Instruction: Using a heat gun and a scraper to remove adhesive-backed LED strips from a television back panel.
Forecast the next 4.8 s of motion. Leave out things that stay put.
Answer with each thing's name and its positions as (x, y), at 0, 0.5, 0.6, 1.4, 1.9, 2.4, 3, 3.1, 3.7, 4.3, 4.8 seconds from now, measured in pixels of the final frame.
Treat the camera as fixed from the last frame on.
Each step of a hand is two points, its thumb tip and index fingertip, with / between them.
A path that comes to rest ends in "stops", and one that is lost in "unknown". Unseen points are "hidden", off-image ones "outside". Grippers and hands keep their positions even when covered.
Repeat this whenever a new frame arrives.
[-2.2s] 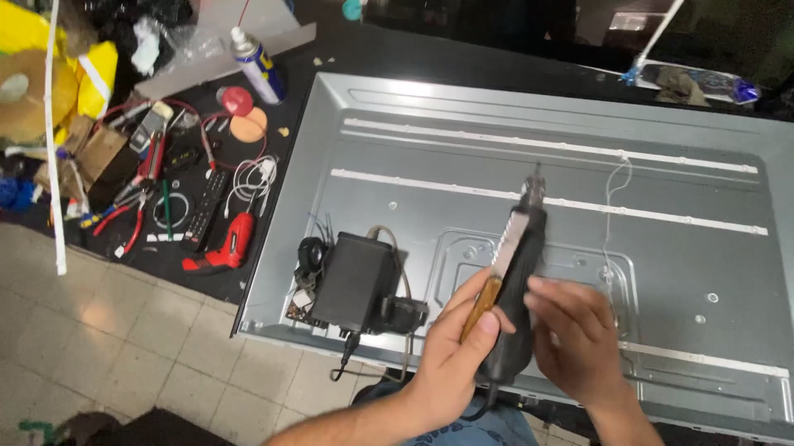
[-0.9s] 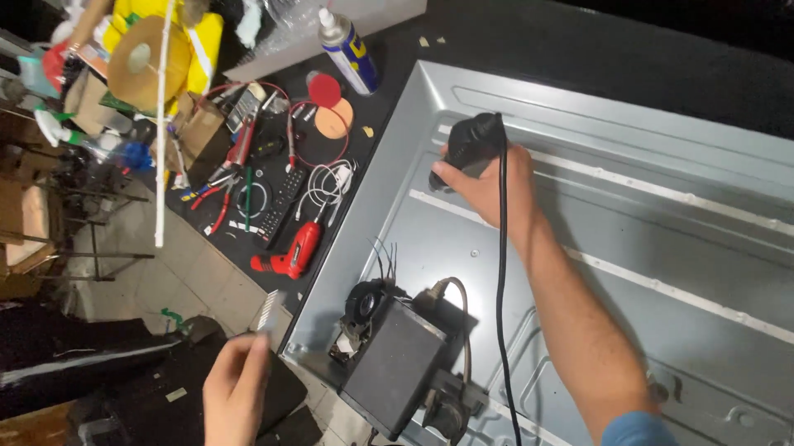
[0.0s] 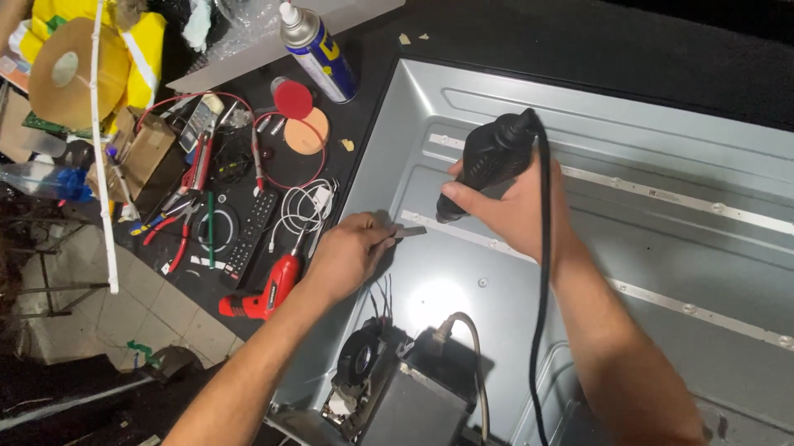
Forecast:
black corded heat gun: (489, 159) (481, 164) (480, 164) (469, 166) (473, 164) (470, 168) (453, 178) (452, 178) (451, 177) (452, 173) (456, 172)
wooden-handled metal scraper: (397, 234) (393, 237) (394, 237) (394, 238) (377, 224) (374, 229) stops
left hand: (389, 240)/(393, 235) (389, 243)/(395, 239) (392, 245)/(396, 244) (393, 245)/(393, 243) (371, 233)/(370, 224) (371, 238)/(365, 236) (374, 239)/(368, 239) stops
right hand: (448, 183)/(455, 167) (444, 185)/(454, 165) (441, 184)/(459, 169) (429, 185)/(471, 162) (433, 188)/(462, 170) (431, 193)/(455, 173) (418, 209)/(435, 175) (416, 209)/(435, 175) (416, 203)/(434, 172) stops

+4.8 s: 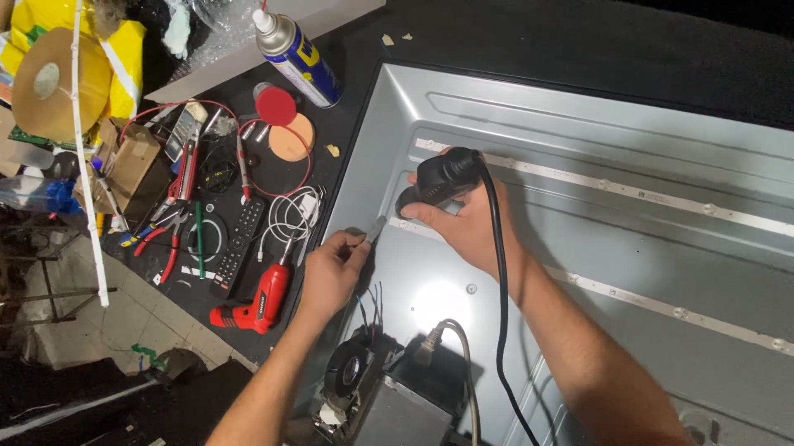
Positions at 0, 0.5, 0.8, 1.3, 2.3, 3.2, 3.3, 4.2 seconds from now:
right hand: (402, 210)/(414, 180) (404, 210)/(427, 172) (402, 209)/(429, 171) (396, 211)/(425, 171) (401, 209)/(426, 168) (405, 213)/(427, 174) (404, 207)/(428, 168) (399, 212)/(411, 184)

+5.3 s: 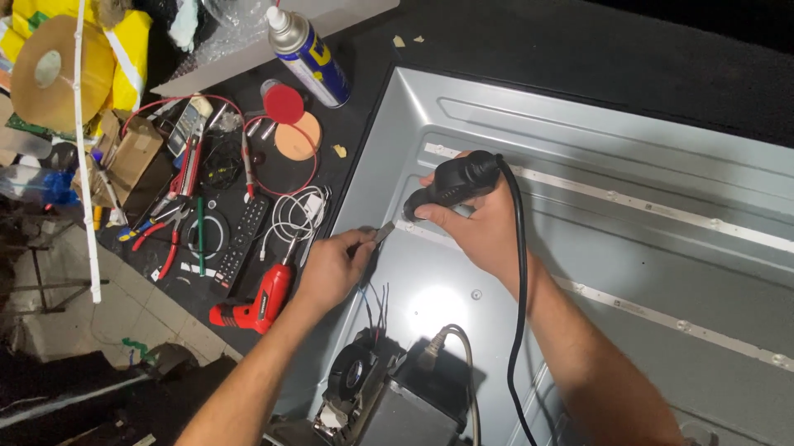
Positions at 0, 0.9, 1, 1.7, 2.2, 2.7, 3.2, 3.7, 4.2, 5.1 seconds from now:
black corded heat gun: (457, 182) (452, 182) (450, 182) (456, 176) (454, 176) (457, 174) (461, 174) (465, 173) (468, 171) (474, 168)
left hand: (370, 243)/(373, 240) (371, 244)/(375, 242) (372, 242)/(376, 243) (370, 245)/(375, 245) (374, 246)/(379, 244) (379, 249)/(383, 245) (380, 244)/(384, 245) stops
right hand: (419, 208)/(434, 179) (413, 209)/(425, 182) (412, 209)/(426, 181) (419, 203)/(437, 174) (417, 205)/(441, 172) (418, 201)/(442, 171) (424, 199)/(449, 168) (425, 206)/(453, 166) (429, 202)/(457, 164) (435, 199)/(468, 157)

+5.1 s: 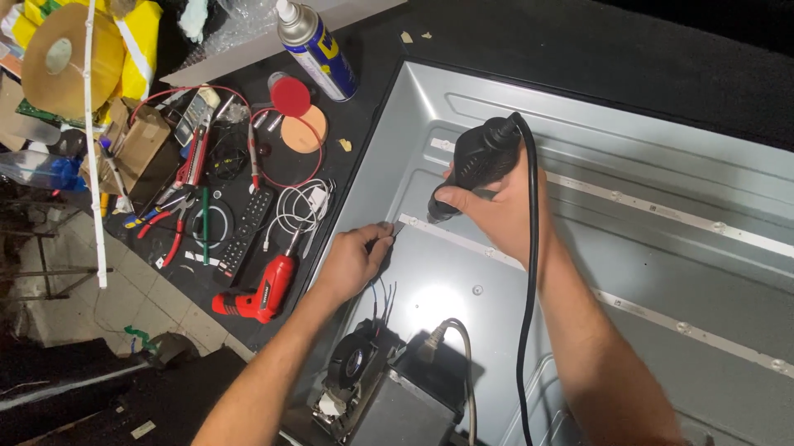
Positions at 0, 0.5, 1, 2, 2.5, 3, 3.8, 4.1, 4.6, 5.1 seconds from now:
wooden-handled metal scraper: (392, 232) (392, 232) (391, 232) (407, 224) (393, 231) (385, 237) (387, 241) stops
left hand: (388, 236)/(392, 237) (389, 238)/(393, 237) (391, 237)/(397, 232) (401, 232)/(410, 224) (395, 248)/(392, 234) (378, 249)/(378, 246) (383, 255)/(379, 259) (382, 256)/(375, 258) (382, 256)/(378, 256) (387, 248)/(387, 243)

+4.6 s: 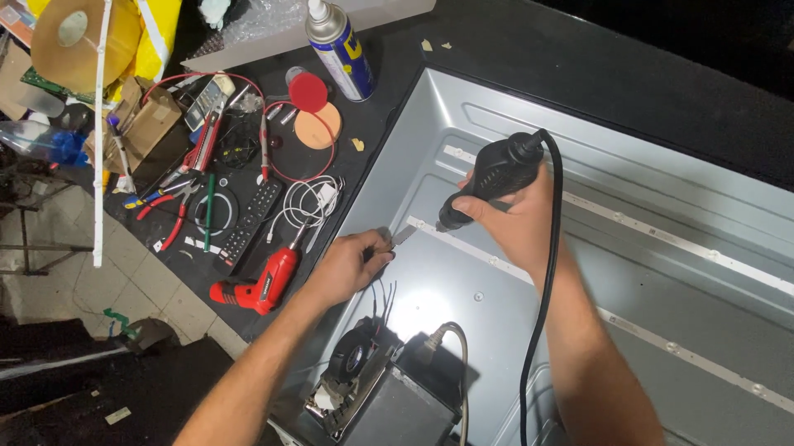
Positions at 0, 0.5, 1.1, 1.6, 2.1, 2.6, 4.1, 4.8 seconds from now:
black corded heat gun: (496, 175) (499, 173) (495, 175) (491, 174) (497, 173) (492, 173) (492, 173) (517, 166)
wooden-handled metal scraper: (396, 240) (398, 237) (399, 238) (401, 238) (401, 238) (401, 235) (410, 237) (430, 249)
left hand: (388, 255)/(384, 255) (393, 248)/(393, 243) (394, 250)/(394, 248) (395, 254)/(394, 251) (394, 244)/(385, 247) (398, 234)/(388, 242) (406, 237)/(399, 243) (425, 253)/(416, 258)
right hand: (457, 196)/(490, 161) (458, 199)/(494, 158) (458, 200)/(486, 164) (456, 201)/(484, 168) (461, 195)/(487, 164) (457, 199)/(487, 171) (460, 197)/(494, 170) (477, 186)/(513, 161)

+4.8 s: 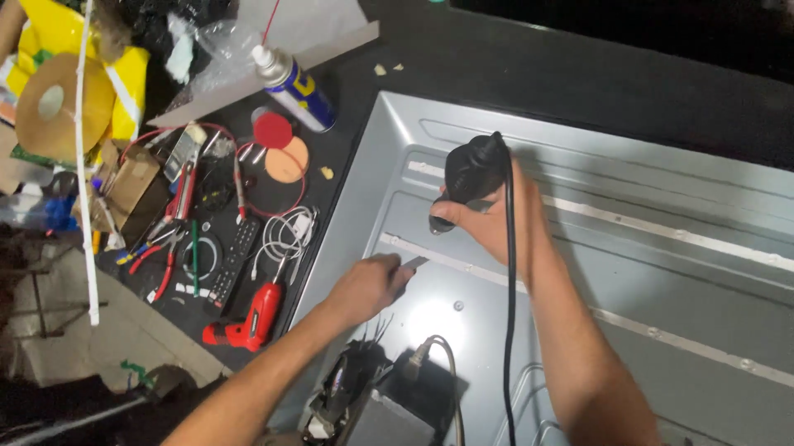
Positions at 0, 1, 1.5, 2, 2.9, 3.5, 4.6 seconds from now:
right hand: (433, 202)/(467, 172) (429, 226)/(460, 194) (430, 226)/(461, 194) (432, 221)/(466, 189) (427, 225)/(464, 187) (428, 222)/(463, 189) (433, 223)/(465, 188)

